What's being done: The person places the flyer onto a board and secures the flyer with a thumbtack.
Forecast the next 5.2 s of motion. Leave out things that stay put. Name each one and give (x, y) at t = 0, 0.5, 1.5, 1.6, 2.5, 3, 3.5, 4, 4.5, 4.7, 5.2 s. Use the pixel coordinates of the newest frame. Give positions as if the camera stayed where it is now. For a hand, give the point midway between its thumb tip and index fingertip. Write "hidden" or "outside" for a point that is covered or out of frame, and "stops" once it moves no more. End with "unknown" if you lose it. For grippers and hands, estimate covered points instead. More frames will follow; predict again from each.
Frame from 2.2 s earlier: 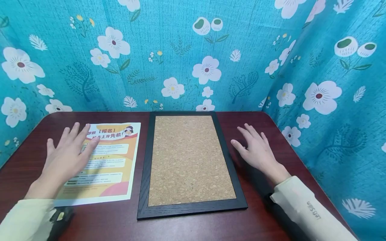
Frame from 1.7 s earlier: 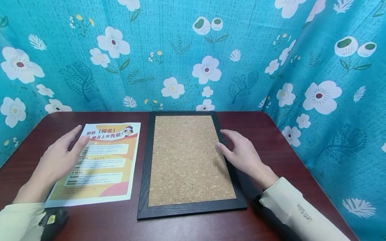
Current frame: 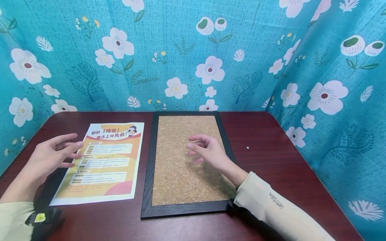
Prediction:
left hand: (81, 138) (77, 141) (74, 145) (73, 145) (74, 144) (75, 144) (75, 145) (75, 146) (76, 146) stops
right hand: (191, 143) (184, 146) (173, 147) (173, 147) (166, 145) (163, 146) (160, 146) (158, 146) (154, 146) stops

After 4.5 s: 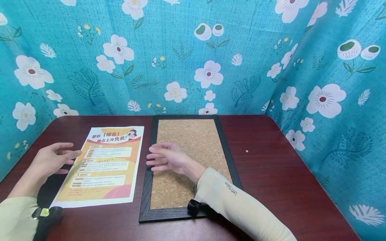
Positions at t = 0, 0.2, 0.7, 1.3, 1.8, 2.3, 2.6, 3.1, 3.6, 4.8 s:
left hand: (77, 149) (78, 148) (79, 150) (78, 151) (77, 153) (80, 154) (81, 155) stops
right hand: (153, 149) (152, 148) (151, 148) (147, 149) (143, 147) (140, 147) (139, 147) (139, 148) (139, 148) (136, 150)

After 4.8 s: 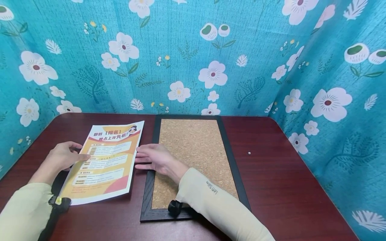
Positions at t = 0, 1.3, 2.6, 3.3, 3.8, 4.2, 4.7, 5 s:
orange and white printed flyer: (106, 162) (105, 162) (106, 161) (107, 159) (107, 157) (111, 155) (115, 156) (118, 157)
right hand: (139, 149) (133, 153) (136, 156) (137, 154) (138, 153) (142, 152) (147, 152) (150, 153)

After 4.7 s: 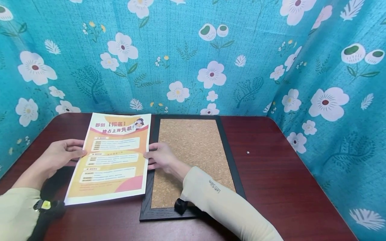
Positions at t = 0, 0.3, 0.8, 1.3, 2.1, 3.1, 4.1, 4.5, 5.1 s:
orange and white printed flyer: (114, 156) (118, 156) (126, 156) (132, 156) (142, 155) (156, 155) (171, 156) (177, 156) (184, 156)
left hand: (89, 148) (93, 147) (101, 147) (107, 146) (117, 145) (132, 146) (146, 147) (152, 146) (159, 146)
right hand: (147, 152) (150, 153) (157, 154) (163, 154) (173, 153) (186, 154) (201, 155) (206, 156) (213, 157)

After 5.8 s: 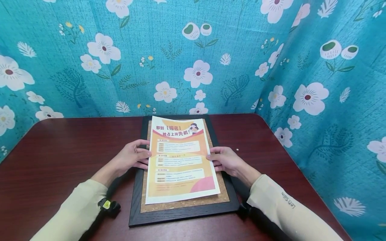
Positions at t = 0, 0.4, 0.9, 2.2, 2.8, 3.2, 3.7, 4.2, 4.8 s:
left hand: (154, 148) (156, 148) (156, 148) (154, 149) (155, 149) (154, 149) (148, 151) (141, 148) (136, 146)
right hand: (209, 155) (210, 155) (210, 155) (210, 154) (213, 152) (213, 151) (218, 150) (228, 148) (246, 144)

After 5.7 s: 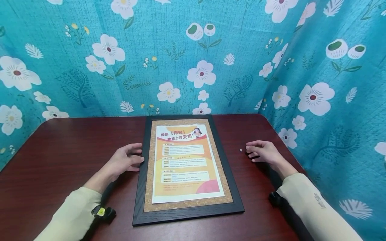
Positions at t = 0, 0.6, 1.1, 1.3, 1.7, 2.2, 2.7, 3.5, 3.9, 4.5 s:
small white thumbtack: (241, 150) (241, 150) (240, 149) (240, 149) (240, 149) (239, 148) (240, 149) (239, 146) (237, 145) (232, 148)
right hand: (251, 146) (245, 148) (244, 149) (244, 149) (244, 149) (244, 148) (243, 149) (243, 147) (241, 146) (237, 148)

